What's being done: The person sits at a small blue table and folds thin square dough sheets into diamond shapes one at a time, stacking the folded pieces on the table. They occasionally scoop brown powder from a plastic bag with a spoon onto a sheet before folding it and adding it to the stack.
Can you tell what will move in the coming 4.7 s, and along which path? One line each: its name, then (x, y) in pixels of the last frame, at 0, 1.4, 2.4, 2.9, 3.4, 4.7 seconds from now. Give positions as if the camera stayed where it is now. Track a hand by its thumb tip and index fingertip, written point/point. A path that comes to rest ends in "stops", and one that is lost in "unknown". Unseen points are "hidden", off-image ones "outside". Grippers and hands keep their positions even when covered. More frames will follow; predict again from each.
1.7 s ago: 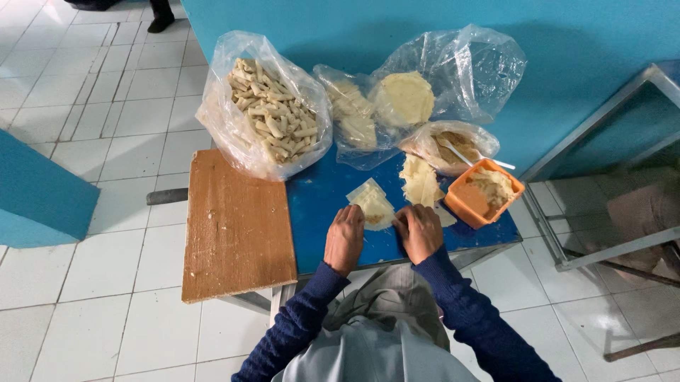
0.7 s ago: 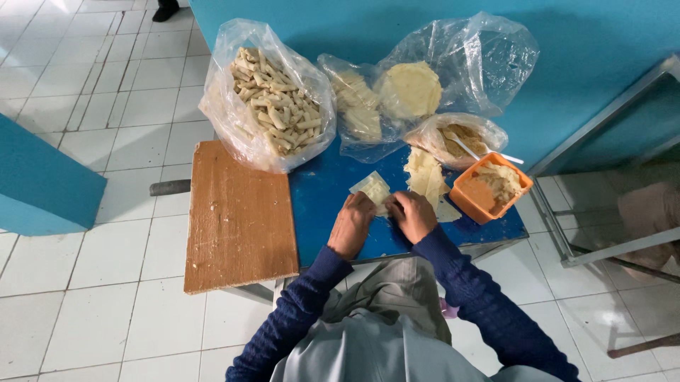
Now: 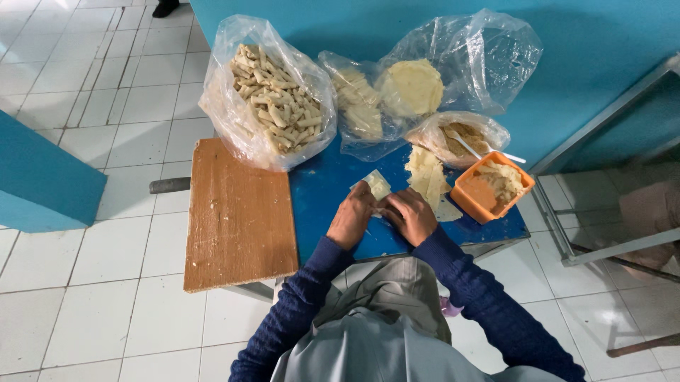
white plastic spoon: (466, 144) (466, 144) (462, 141) (460, 139) (477, 142) (390, 202)
left hand: (373, 208)/(374, 203) (373, 226)/(375, 208) (381, 229)/(384, 208) (380, 228)/(383, 209) (379, 227)/(384, 209) (360, 207)/(354, 203)
right hand: (383, 210)/(385, 203) (391, 191)/(376, 182) (439, 121)/(432, 108) (465, 138)/(466, 138) (487, 136)/(480, 138) (412, 212)/(402, 202)

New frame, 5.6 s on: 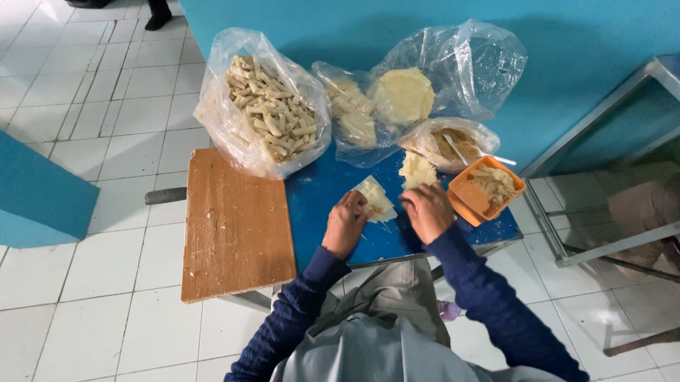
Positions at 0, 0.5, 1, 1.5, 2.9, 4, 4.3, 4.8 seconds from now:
thin dough sheet: (375, 206) (375, 208) (372, 207) (374, 205) (371, 199) (315, 110) hidden hidden
left hand: (369, 215)/(364, 203) (369, 223)/(367, 205) (372, 226)/(369, 207) (366, 201)/(369, 199) (364, 207)/(365, 191) (366, 214)/(369, 199) (360, 200)/(348, 186) (360, 190)/(356, 185)
right hand: (405, 203)/(404, 199) (393, 210)/(394, 203) (384, 210)/(384, 208) (383, 202)/(380, 199) (387, 206)/(379, 189) (353, 124)/(345, 112) (432, 123)/(430, 118) (458, 146)/(464, 148)

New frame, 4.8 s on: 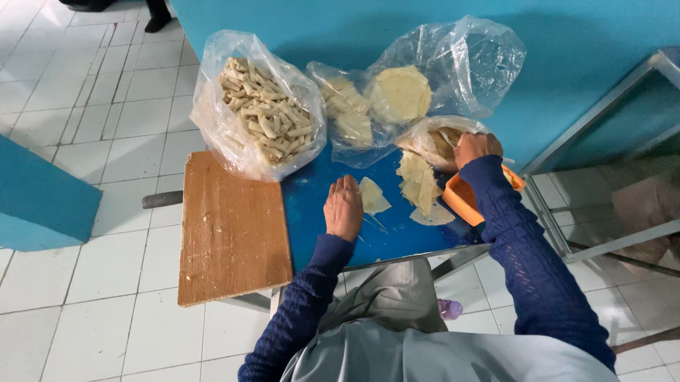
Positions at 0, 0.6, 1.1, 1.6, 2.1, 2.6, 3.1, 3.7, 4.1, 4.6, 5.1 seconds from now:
white plastic spoon: (450, 142) (456, 146) (463, 145) (378, 222) (395, 217) (444, 144) (451, 149) stops
thin dough sheet: (373, 197) (389, 193) (364, 221) (361, 223) (363, 224) (365, 224) (365, 223) stops
left hand: (357, 190)/(353, 186) (386, 195)/(379, 179) (355, 224)/(347, 206) (351, 235)/(343, 226) (346, 230)/(346, 228) (354, 226)/(350, 217) (353, 222)/(351, 215) (366, 242)/(362, 227) (358, 221)/(358, 219) (360, 229)/(362, 222) (359, 222)/(358, 217)
right hand: (455, 144)/(462, 147) (465, 142)/(462, 143) (478, 149)/(480, 147) (399, 223)/(397, 222) (422, 225)/(415, 217) (431, 169)/(423, 165) (386, 227)/(387, 222) (382, 228)/(375, 222) (375, 218)/(371, 214) (371, 226)/(372, 218) (371, 218)/(369, 213)

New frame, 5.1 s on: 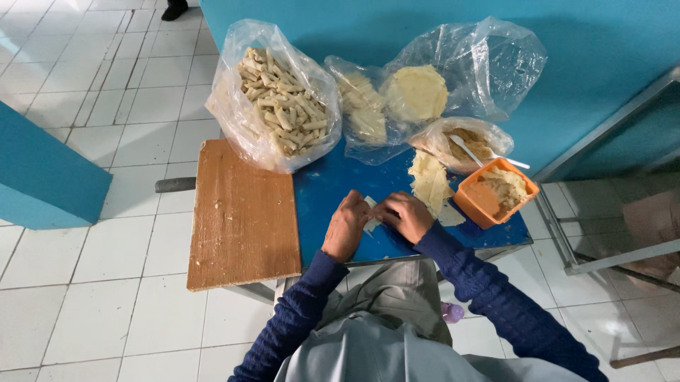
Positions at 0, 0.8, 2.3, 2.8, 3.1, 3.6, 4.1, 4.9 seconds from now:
white plastic spoon: (467, 151) (467, 151) (464, 149) (465, 140) (481, 146) (479, 151) (444, 175) (387, 229)
thin dough sheet: hidden hidden (369, 216) (370, 215) (373, 214) (385, 218) (370, 225) (372, 226)
left hand: (369, 218)/(368, 214) (366, 231)/(362, 215) (359, 222)/(350, 212) (354, 218)/(352, 212) (355, 210)/(356, 208) (377, 208)/(374, 201) (355, 232)/(347, 209) (360, 226)/(356, 204)
right hand: (380, 216)/(379, 210) (385, 216)/(372, 200) (462, 125)/(462, 122) (476, 140)/(473, 140) (501, 141)/(494, 145) (490, 149)/(484, 149) (457, 176)/(452, 171) (409, 234)/(398, 229)

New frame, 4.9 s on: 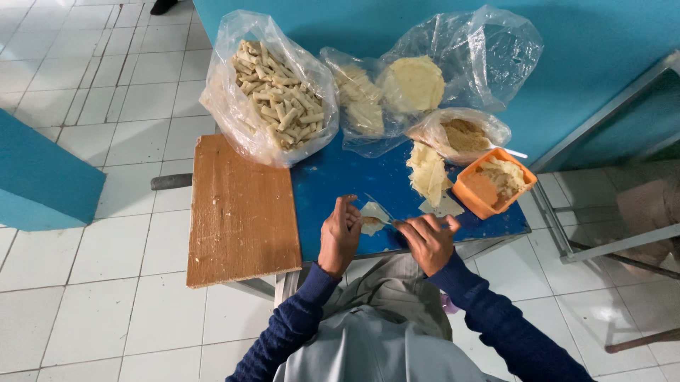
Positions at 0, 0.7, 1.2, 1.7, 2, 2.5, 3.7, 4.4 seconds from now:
white plastic spoon: (387, 222) (477, 136) stops
left hand: (359, 219)/(355, 197) (362, 223)/(362, 208) (363, 226)/(363, 212) (362, 224)/(363, 216) (365, 230)/(365, 221) (364, 219)/(368, 220) (363, 220)/(364, 212) (364, 204)/(365, 204)
right hand: (409, 226)/(397, 222) (441, 160)/(435, 155) (393, 225)/(390, 215) (376, 236)/(376, 217) (377, 223)/(374, 219) (374, 223)/(372, 218) (375, 214)/(374, 210) (387, 214)/(379, 204)

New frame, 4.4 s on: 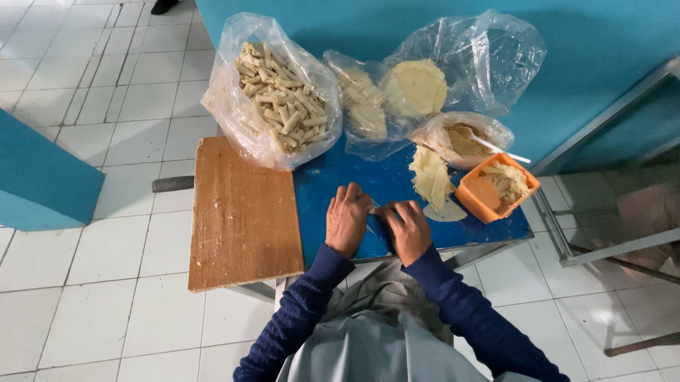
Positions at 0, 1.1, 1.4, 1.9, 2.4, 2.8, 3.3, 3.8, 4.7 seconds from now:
thin dough sheet: (372, 210) (316, 133) hidden hidden hidden hidden hidden hidden hidden
stack of cut dough sheets: hidden hidden hidden (382, 121) (360, 196) (349, 209) (350, 200) (355, 209) (350, 204)
thin dough sheet: (446, 212) (446, 212) (448, 223) (452, 238) (455, 251) (441, 272) (426, 295) (412, 315) (412, 315)
left hand: (367, 208)/(368, 208) (326, 134)/(327, 136) (279, 80)/(250, 67) (362, 172)/(368, 172) (358, 205)/(358, 201) (335, 212)/(337, 210) (337, 206)/(341, 204) (357, 213)/(349, 208) (335, 207)/(345, 203)
right hand: (390, 218)/(382, 208) (393, 184)/(385, 179) (376, 129)/(369, 116) (374, 107)/(383, 100) (373, 214)/(371, 198) (350, 163)/(346, 144) (366, 178)/(365, 169) (369, 212)/(367, 210) (361, 220)/(366, 206)

